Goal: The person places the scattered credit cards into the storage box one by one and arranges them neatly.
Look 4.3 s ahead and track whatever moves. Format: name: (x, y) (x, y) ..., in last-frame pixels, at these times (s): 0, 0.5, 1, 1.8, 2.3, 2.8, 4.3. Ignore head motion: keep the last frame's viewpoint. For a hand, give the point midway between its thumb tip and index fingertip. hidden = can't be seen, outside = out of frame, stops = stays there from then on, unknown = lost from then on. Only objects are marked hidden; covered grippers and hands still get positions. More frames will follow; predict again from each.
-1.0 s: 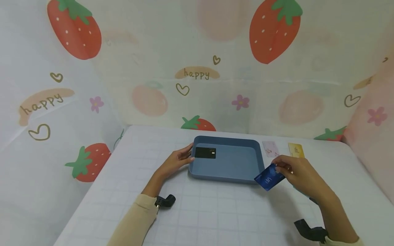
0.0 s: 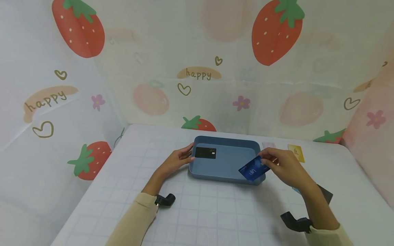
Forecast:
dark blue VIP card: (254, 169) (250, 163) (245, 157) (239, 149) (235, 149) (233, 150) (228, 152)
right hand: (253, 157) (250, 153) (246, 148) (241, 142) (237, 141) (235, 142) (232, 145)

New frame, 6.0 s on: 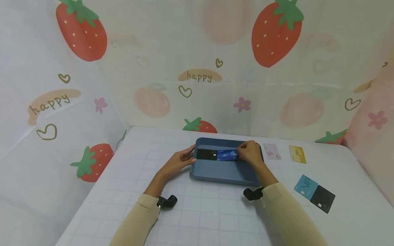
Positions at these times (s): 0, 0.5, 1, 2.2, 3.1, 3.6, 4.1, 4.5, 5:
right hand: (233, 147) (234, 147) (235, 148) (240, 149) (261, 154) (274, 160) (280, 164) (287, 166) (292, 169)

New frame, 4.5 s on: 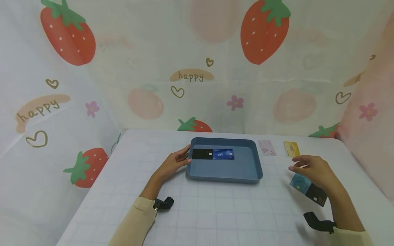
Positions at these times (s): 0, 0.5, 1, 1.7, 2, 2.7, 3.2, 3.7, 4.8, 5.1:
teal VIP card: (300, 183) (300, 183) (300, 181) (299, 179) (298, 180) (298, 179) (299, 179) (297, 176) (291, 177) (289, 173)
right hand: (281, 162) (287, 165) (291, 173) (289, 177) (287, 178) (289, 176) (289, 176) (287, 174) (285, 163) (285, 161)

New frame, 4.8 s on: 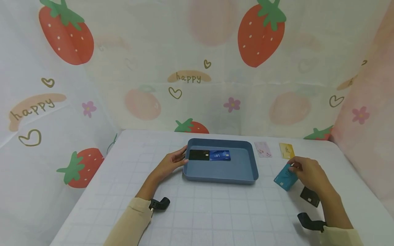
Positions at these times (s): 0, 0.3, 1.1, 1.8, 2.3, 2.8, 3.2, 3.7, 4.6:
teal VIP card: (286, 177) (285, 173) (282, 171) (282, 168) (281, 167) (278, 166) (277, 166) (274, 165) (267, 162)
right hand: (280, 164) (280, 162) (280, 161) (281, 157) (280, 156) (277, 156) (276, 156) (274, 155) (267, 152)

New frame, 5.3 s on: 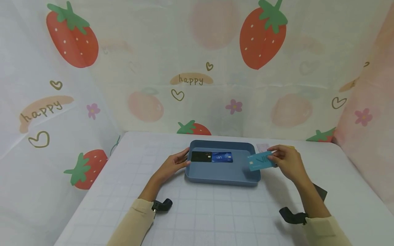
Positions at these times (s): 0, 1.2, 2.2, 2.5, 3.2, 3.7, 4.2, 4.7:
teal VIP card: (262, 161) (251, 156) (244, 154) (243, 152) (237, 153) (235, 153) (233, 153) (232, 154)
right hand: (261, 151) (251, 147) (246, 146) (244, 145) (239, 145) (236, 145) (234, 146) (233, 147)

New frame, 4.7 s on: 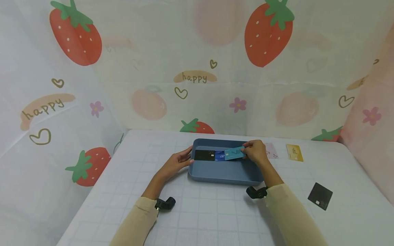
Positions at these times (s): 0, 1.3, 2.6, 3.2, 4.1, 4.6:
right hand: (237, 146) (237, 148) (237, 145) (238, 147) (250, 153) (260, 157)

